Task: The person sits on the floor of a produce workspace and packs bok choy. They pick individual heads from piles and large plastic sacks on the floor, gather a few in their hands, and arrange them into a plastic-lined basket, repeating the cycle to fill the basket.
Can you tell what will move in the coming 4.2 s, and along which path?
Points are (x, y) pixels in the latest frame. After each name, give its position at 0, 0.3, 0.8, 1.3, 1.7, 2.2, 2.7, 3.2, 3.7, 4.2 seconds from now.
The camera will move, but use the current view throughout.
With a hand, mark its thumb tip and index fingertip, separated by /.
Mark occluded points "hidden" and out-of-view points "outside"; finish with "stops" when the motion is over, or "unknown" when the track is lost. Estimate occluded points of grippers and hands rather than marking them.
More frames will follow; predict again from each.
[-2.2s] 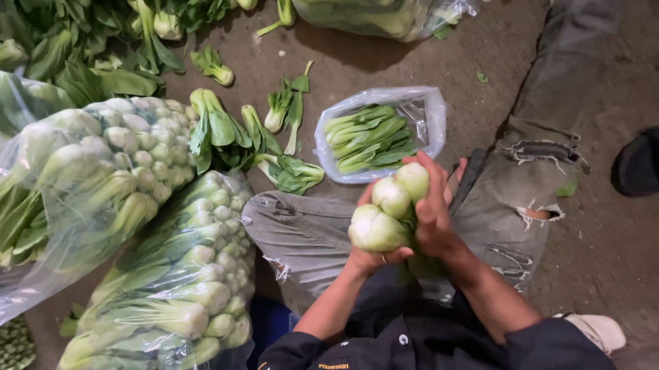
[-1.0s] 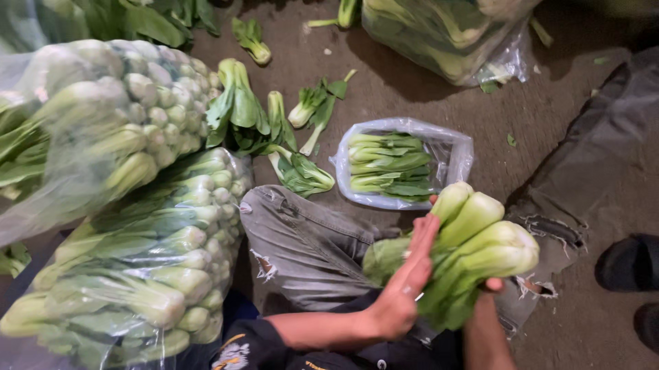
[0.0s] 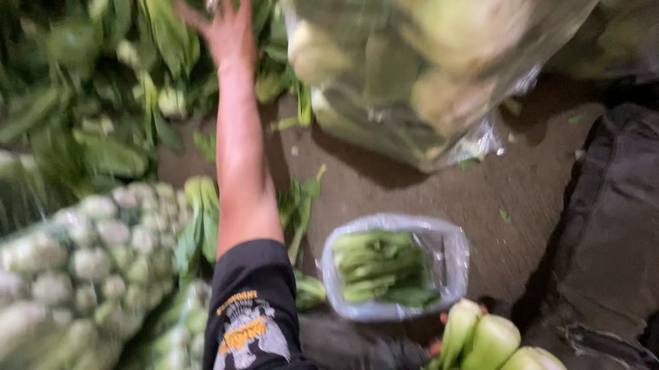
bunch of bok choy: (492, 344) (477, 354) outside outside outside outside outside outside outside outside
bok choy head: hidden (247, 40) (275, 319) (247, 295) (264, 303) (279, 327) (347, 354) (353, 358) (408, 342) (436, 319)
right hand: (445, 345)/(452, 281) (439, 350)/(449, 281) outside/(460, 304) outside/(459, 300) outside/(451, 295) outside/(402, 337) outside/(414, 350) outside outside/(427, 339) outside/(461, 325)

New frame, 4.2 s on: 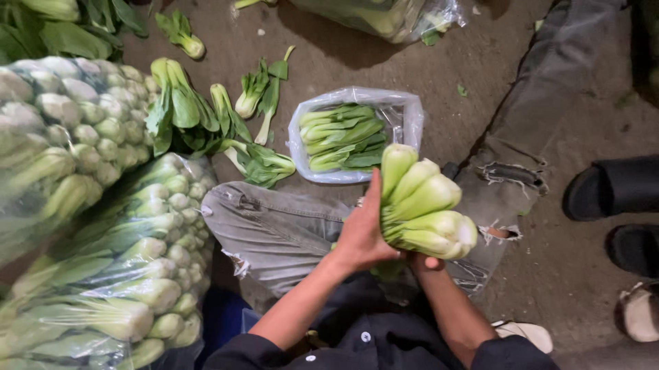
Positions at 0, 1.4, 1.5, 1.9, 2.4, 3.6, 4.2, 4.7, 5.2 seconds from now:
bunch of bok choy: (417, 206) (373, 143) (372, 148) (369, 156) (360, 147) (366, 127) (361, 125) (362, 126) (362, 131)
bok choy head: (395, 168) (382, 115) (388, 122) (388, 132) (392, 127) (375, 106) (370, 101) (359, 95) (366, 100)
plastic-lined basket: (355, 135) (348, 150) (350, 152) (346, 155) (353, 150) (362, 135) (363, 133) stops
left hand: (409, 254)/(370, 169) (355, 177)/(371, 113) (367, 178)/(379, 111) (366, 183)/(378, 121) (393, 141)/(393, 115) (387, 181)/(394, 161) (398, 167)/(398, 148) (311, 152)/(301, 154) (307, 143)/(301, 143)
right hand: (411, 253)/(417, 177) (419, 130)/(420, 127) (418, 122)/(423, 113) (401, 139)/(397, 131) (412, 122)/(410, 122) (401, 156)/(401, 161) (417, 161)/(422, 167) (356, 128)/(370, 92) (339, 130)/(352, 92)

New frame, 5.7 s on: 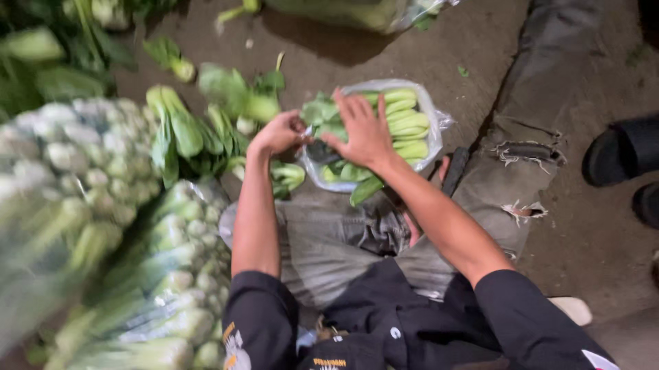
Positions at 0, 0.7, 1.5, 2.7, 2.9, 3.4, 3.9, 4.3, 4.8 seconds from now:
bok choy head: (389, 100) (382, 97) (371, 93) (369, 98) stops
large bok choy head: hidden hidden hidden hidden hidden hidden hidden outside (228, 58)
bok choy head: (239, 95) (239, 95) (239, 95) (264, 121) (277, 134) (281, 152) stops
left hand: (315, 133)/(310, 124) (315, 166)/(304, 165) (353, 165)/(330, 167) (283, 127)/(256, 114) (298, 125)/(274, 114) (268, 89)/(259, 81) (271, 111)/(271, 107) (268, 112)/(268, 106) (203, 131)/(208, 117)
right hand: (326, 135)/(342, 94) (322, 142)/(327, 101) (369, 167)/(347, 115) (370, 163)/(365, 150) (371, 157)/(366, 144) (258, 82)/(232, 47) outside outside (269, 65)/(264, 49)

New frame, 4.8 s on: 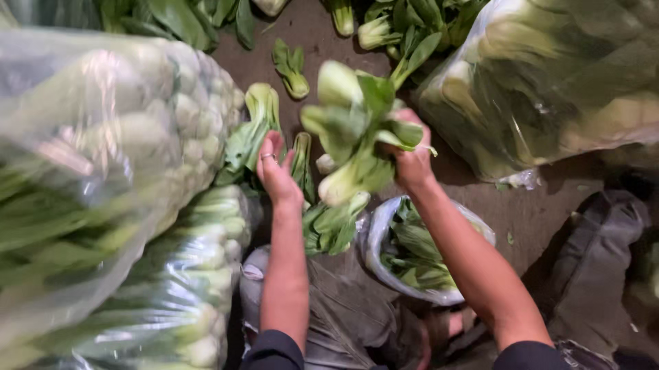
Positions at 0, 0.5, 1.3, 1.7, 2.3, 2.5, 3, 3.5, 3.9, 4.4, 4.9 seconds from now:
large bok choy head: (350, 108) (378, 179) (403, 133) (523, 319) outside outside outside outside outside outside outside
bok choy head: (350, 175) (335, 173) (344, 140) (398, 286) outside outside outside outside outside outside outside
bok choy head: hidden (332, 280) (332, 280) (332, 280) (332, 280) (332, 280) (332, 280) (315, 253) (387, 328) (407, 344) (410, 351)
left hand: (267, 141)/(275, 129) (326, 144)/(316, 136) (355, 157)/(337, 128) (417, 311)/(411, 247) outside/(450, 365) outside/(452, 369) outside/(453, 350) (329, 263)/(310, 229) (389, 359)/(377, 286) (388, 362)/(393, 311) (400, 355)/(402, 332)
right hand: (382, 139)/(387, 124) (445, 173)/(448, 158) (405, 169)/(431, 132) (477, 330)/(547, 286) outside/(484, 365) outside outside/(468, 357) outside/(456, 339) outside/(412, 363) outside outside

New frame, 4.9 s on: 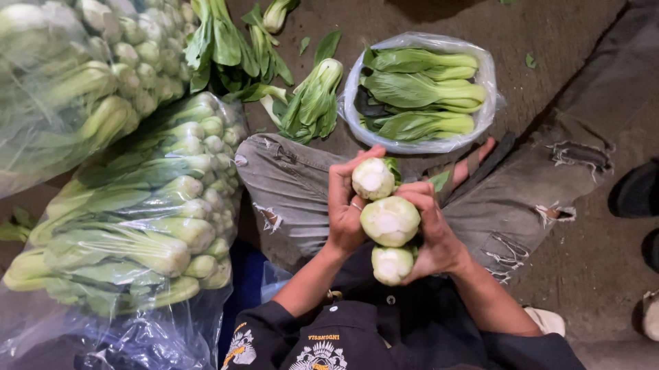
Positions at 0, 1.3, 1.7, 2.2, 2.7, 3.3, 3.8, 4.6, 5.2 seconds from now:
large bok choy head: (389, 221) (441, 213) (415, 215) (379, 213) (349, 211) (327, 216) (446, 153) (403, 99) (381, 127)
bok choy head: (392, 263) (455, 251) (430, 249) (394, 259) (354, 252) (325, 249) (453, 182) (401, 126) (384, 143)
bok choy head: (374, 178) (424, 182) (395, 186) (351, 180) (336, 170) (323, 174) (433, 129) (401, 64) (373, 96)
bok choy head: (314, 99) (321, 88) (319, 94) (271, 87) (320, 139) (319, 138) (411, 114) (406, 32) (374, 73)
left hand: (369, 186)/(365, 164) (328, 87)/(304, 67) (325, 99)/(291, 54) (293, 96)/(266, 65) (294, 139)/(320, 118) (296, 147)/(323, 118) (371, 106)/(375, 75) (356, 73)/(355, 76) (368, 52)/(373, 52)
right hand: (385, 278)/(400, 197) (466, 278)/(435, 170) (442, 272)/(412, 164) (396, 269)/(367, 153) (356, 257)/(352, 155) (326, 244)/(335, 152) (412, 190)/(437, 124) (410, 126)/(411, 51) (392, 151)/(371, 88)

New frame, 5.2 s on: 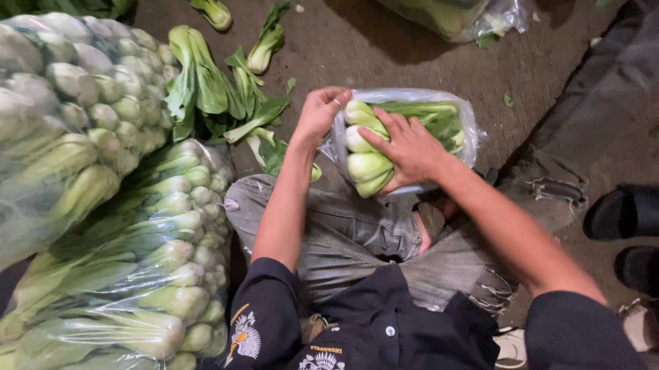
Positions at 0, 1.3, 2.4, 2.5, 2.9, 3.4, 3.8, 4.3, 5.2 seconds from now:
large bok choy head: (371, 166) (387, 145) (395, 138) (393, 145) (378, 152) (380, 150) (383, 155) (392, 138) (381, 134)
bok choy head: (375, 183) (371, 179) (358, 162) (364, 165) (358, 170) (361, 171) (379, 177) (387, 164) (359, 157)
bok choy head: (362, 139) (373, 125) (374, 127) (360, 128) (356, 132) (355, 128) (372, 132) (377, 124) (367, 123)
bok choy head: (362, 115) (379, 100) (381, 100) (379, 99) (362, 108) (357, 110) (371, 111) (381, 106) (376, 105)
plastic-lined basket: (406, 140) (406, 131) (404, 145) (404, 145) (405, 148) (406, 151) (407, 146) (402, 143) (390, 141)
left hand: (354, 93)/(358, 92) (344, 173)/(343, 160) (331, 157)/(317, 158) (325, 124)/(310, 121) (345, 89)/(344, 81) (344, 99)/(344, 92) (342, 104)/(323, 87) (341, 169)/(333, 177) (384, 158)/(416, 142)
right hand: (383, 189)/(360, 130) (389, 173)/(365, 160) (368, 169)/(367, 162) (368, 134)/(365, 127) (360, 129)/(375, 113) (356, 130)/(376, 97) (386, 130)/(388, 107) (355, 169)/(354, 155) (444, 153)/(448, 149)

